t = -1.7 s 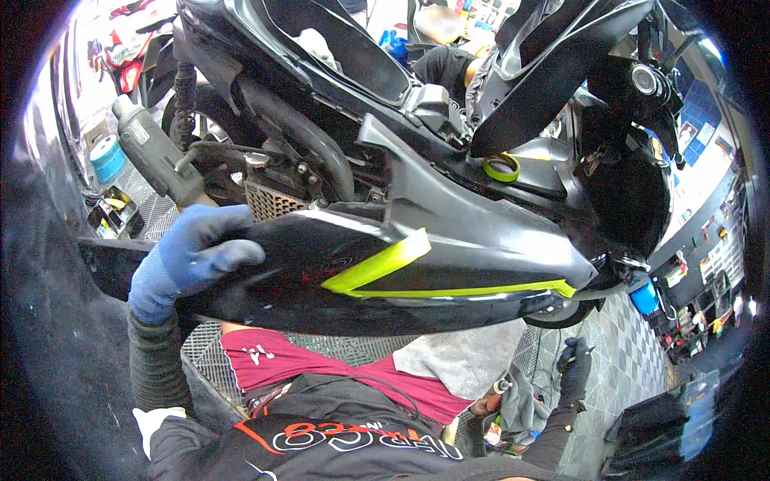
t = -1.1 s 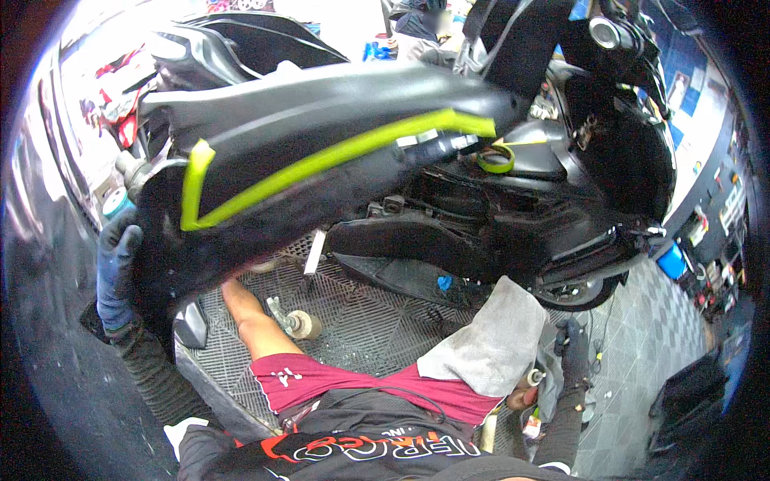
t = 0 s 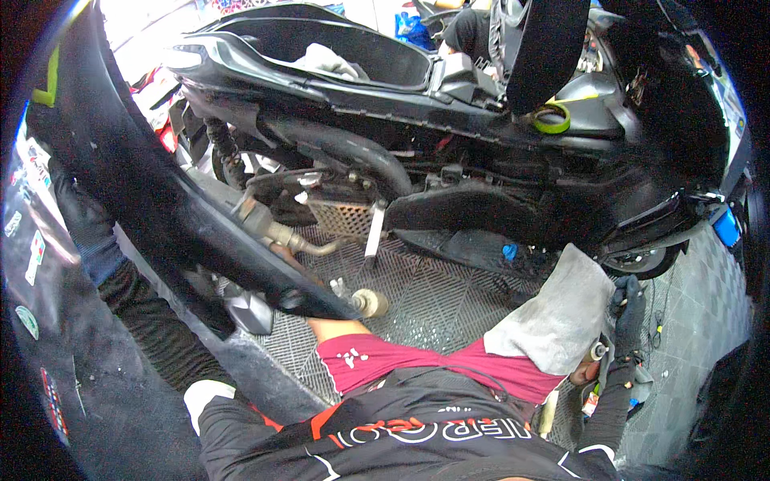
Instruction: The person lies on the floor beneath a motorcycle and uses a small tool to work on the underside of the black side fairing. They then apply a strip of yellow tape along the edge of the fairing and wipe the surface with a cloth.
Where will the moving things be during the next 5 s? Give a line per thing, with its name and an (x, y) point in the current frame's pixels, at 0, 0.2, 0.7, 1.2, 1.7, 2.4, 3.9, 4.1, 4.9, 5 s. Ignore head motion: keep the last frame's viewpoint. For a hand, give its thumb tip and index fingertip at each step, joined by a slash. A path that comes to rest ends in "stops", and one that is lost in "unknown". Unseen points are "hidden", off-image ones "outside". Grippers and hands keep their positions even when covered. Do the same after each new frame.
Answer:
black fairing panel with yellow tape: (126, 180) (173, 233) (233, 217) (401, 279) (442, 302) (397, 350) (443, 327) (436, 323) (417, 318) (413, 319)
small metal blade tool: hidden hidden hidden hidden (600, 291) (528, 317) (586, 347) (579, 335) (496, 277) (494, 274)
left hand: (72, 167)/(70, 158) (74, 180)/(71, 169) (112, 218)/(102, 200) (338, 322)/(337, 294) (382, 335)/(383, 320) (300, 283)/(312, 263) (466, 396)/(481, 375) (448, 397)/(468, 379) (312, 306)/(338, 279) (302, 307)/(327, 277)
right hand: (631, 278)/(620, 286) (626, 276)/(615, 285) (654, 259)/(641, 264) (693, 258)/(684, 250) (574, 277)/(573, 268) (525, 308)/(525, 294) (580, 336)/(584, 330) (569, 324)/(570, 314) (491, 292)/(483, 279) (482, 292)/(483, 277)

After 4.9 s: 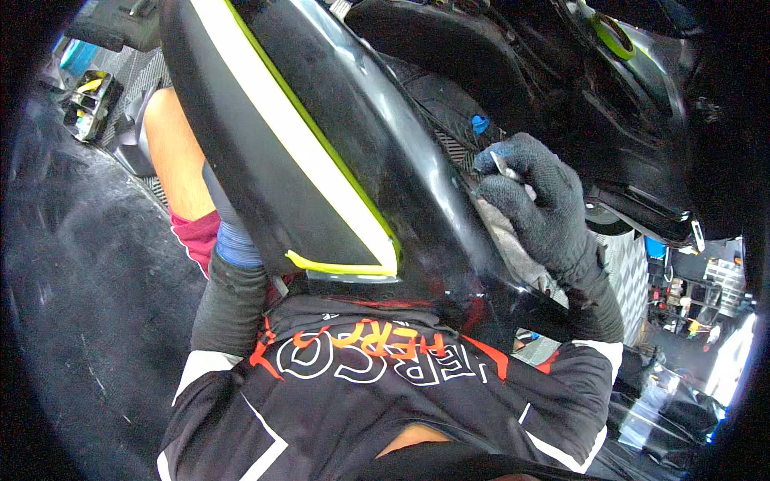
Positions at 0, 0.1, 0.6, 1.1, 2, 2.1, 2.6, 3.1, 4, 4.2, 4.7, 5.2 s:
black fairing panel with yellow tape: (355, 180) (349, 180) (372, 182) (389, 162) (374, 145) (376, 140) (389, 140) (388, 131) (388, 129) (393, 128) (402, 134) (388, 129)
small metal blade tool: (505, 170) (507, 165) (491, 164) (480, 151) (456, 122) (446, 124) (453, 133) (459, 147) (473, 136) (481, 134) (504, 128) outside
left hand: (197, 149)/(245, 103) (183, 150)/(228, 99) (200, 104)/(244, 67) (205, 91)/(279, 45) (269, 53)/(283, 46) (274, 43)/(257, 30) outside outside outside outside outside outside
right hand: (489, 187)/(486, 163) (481, 183)/(486, 161) (483, 173)/(475, 172) (519, 181)/(504, 184) (450, 144)/(456, 117) (444, 151)/(448, 121) (447, 154)/(452, 127) (453, 159)/(453, 140) (464, 147)/(472, 127) (472, 146)/(477, 126) (487, 136)/(494, 119) (413, 27)/(415, 18)

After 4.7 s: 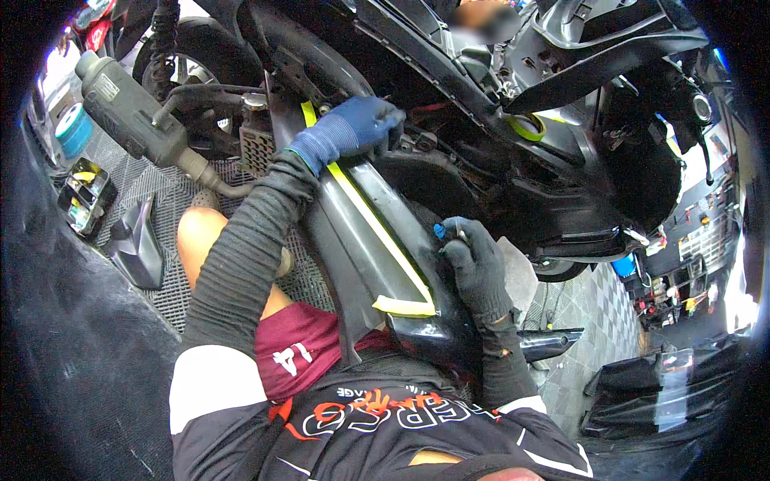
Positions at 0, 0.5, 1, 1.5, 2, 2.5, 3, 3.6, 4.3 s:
small metal blade tool: (458, 233) (384, 152) (381, 154) (385, 156) hidden hidden hidden hidden hidden
left hand: (404, 118)/(395, 124) (378, 62)/(406, 109) (326, 55)/(354, 75) (395, 119)/(382, 115) (395, 136)/(381, 130) (395, 132)/(381, 126) (397, 135)/(383, 131) stops
right hand: (449, 242)/(451, 228) (391, 176)/(391, 168) (385, 177)/(387, 165) (398, 172)/(400, 159) (392, 174)/(392, 163) (384, 160)/(389, 153) (375, 168)/(383, 156) stops

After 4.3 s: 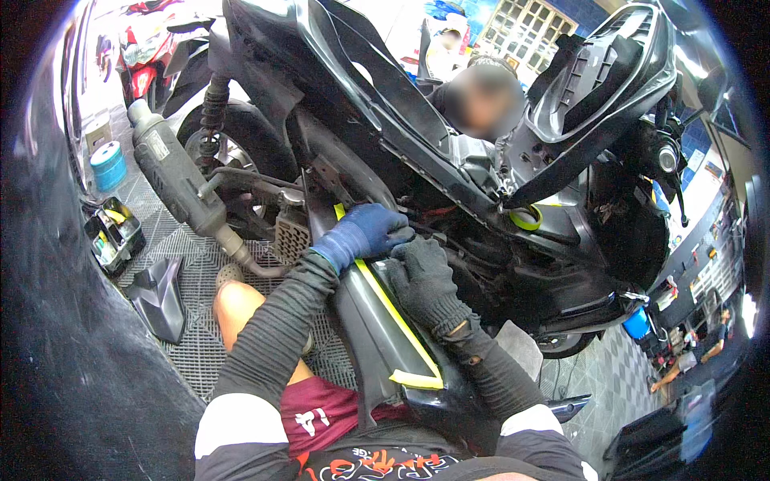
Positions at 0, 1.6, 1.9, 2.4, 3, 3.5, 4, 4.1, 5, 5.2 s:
left hand: (412, 235)/(399, 232) (410, 222)/(402, 219) (409, 226)/(405, 213) (413, 224)/(404, 221) (408, 194)/(407, 201) (406, 192)/(401, 191) (408, 200)/(399, 200) stops

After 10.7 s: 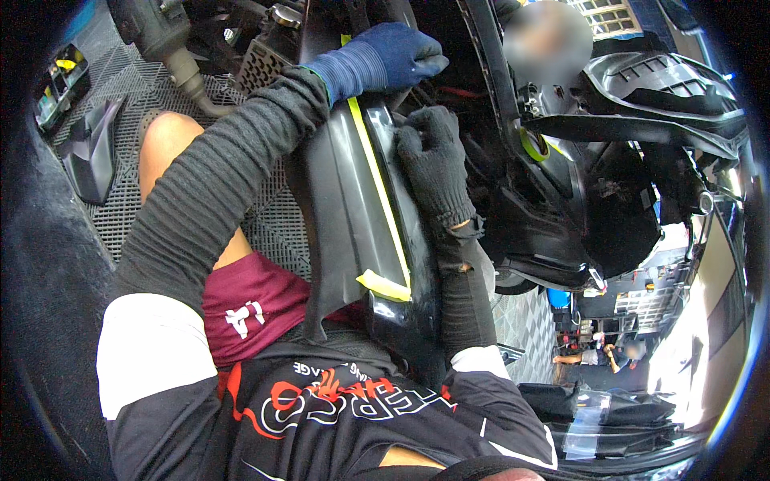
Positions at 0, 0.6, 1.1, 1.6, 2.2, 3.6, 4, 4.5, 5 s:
left hand: (446, 68)/(434, 62) (444, 69)/(426, 64) (441, 67)/(427, 61) (447, 71)/(431, 64) (447, 66)/(434, 65) (451, 67)/(429, 66) (451, 66)/(428, 67) (448, 65)/(424, 66) (441, 65)/(419, 66)

